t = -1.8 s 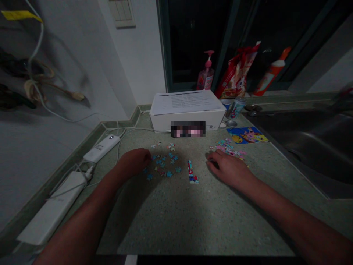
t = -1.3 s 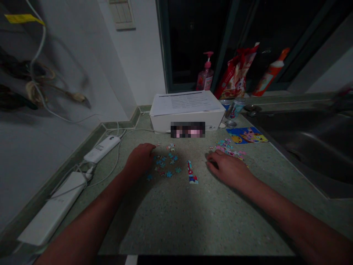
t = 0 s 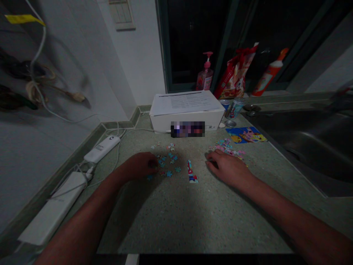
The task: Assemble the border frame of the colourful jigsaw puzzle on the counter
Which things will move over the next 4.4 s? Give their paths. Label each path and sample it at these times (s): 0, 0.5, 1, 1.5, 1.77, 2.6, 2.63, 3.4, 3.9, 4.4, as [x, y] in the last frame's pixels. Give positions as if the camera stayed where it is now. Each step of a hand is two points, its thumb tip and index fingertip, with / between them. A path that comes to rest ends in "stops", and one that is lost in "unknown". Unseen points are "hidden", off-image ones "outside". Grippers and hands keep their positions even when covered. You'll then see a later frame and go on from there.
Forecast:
left hand: [156, 171]/[155, 168] [157, 170]/[153, 169] [155, 169]/[156, 168] [154, 170]/[154, 170] [154, 168]/[155, 170] [161, 172]/[165, 175] [162, 171]/[165, 174] [146, 149]/[149, 145] [151, 156]/[159, 157] [142, 151]/[147, 152]

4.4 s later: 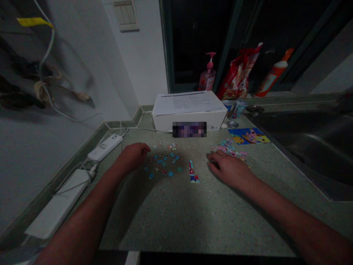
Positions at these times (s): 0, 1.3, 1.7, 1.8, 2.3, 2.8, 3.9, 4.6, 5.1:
left hand: [144, 151]/[149, 151] [147, 161]/[149, 162] [146, 161]/[148, 162] [146, 160]/[147, 161] [147, 162]/[150, 161] [171, 164]/[174, 160] [173, 165]/[175, 163] [183, 172]/[186, 172] [186, 177]/[187, 172]
right hand: [211, 163]/[211, 162] [212, 163]/[210, 162] [211, 163]/[210, 161] [211, 163]/[210, 161] [211, 163]/[210, 161] [211, 163]/[210, 161] [211, 163]/[210, 161] [191, 178]/[185, 171] [192, 181]/[186, 176]

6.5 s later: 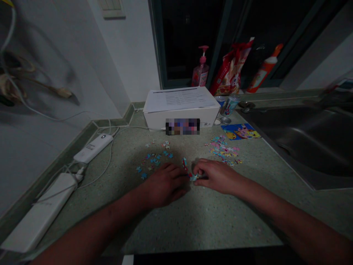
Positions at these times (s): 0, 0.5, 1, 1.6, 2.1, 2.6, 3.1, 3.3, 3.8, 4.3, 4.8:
left hand: [185, 191]/[190, 182] [185, 192]/[190, 182] [185, 191]/[190, 182] [185, 191]/[190, 182] [185, 189]/[189, 183] [184, 189]/[188, 184] [185, 190]/[187, 185] [184, 190]/[187, 185] [184, 189]/[188, 182] [155, 152]/[156, 154] [138, 154]/[139, 157]
right hand: [197, 183]/[195, 176] [198, 181]/[194, 175] [197, 180]/[194, 175] [196, 178]/[194, 176] [202, 175]/[200, 176] [200, 176]/[198, 177] [201, 176]/[199, 177] [200, 176]/[198, 177] [199, 175]/[199, 176] [200, 169]/[200, 171] [200, 168]/[201, 171]

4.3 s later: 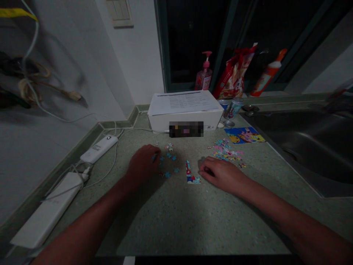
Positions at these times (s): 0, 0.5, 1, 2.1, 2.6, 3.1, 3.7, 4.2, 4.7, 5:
left hand: [158, 154]/[159, 156] [141, 155]/[143, 159] [137, 169]/[142, 168] [141, 168]/[143, 168] [140, 166]/[142, 168] [144, 161]/[148, 162] [156, 161]/[158, 162] [158, 162]/[160, 162] stops

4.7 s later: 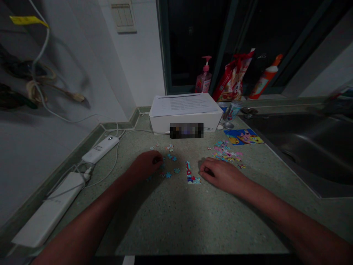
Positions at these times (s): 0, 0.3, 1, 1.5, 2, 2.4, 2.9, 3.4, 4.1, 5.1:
left hand: [159, 163]/[161, 163] [161, 162]/[162, 162] [151, 172]/[153, 171] [147, 176]/[151, 175] [146, 158]/[148, 159] [144, 159]/[147, 161] [145, 164]/[146, 164] [144, 162]/[148, 163] [161, 173]/[161, 174] [159, 175]/[164, 178]

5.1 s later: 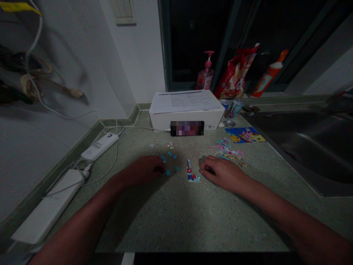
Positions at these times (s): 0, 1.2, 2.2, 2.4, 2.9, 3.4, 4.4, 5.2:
left hand: [159, 173]/[164, 175] [146, 150]/[151, 145] [149, 148]/[155, 145] [147, 150]/[155, 145] [161, 158]/[164, 158] [163, 163]/[166, 160] [165, 160]/[169, 160] [165, 161]/[169, 160]

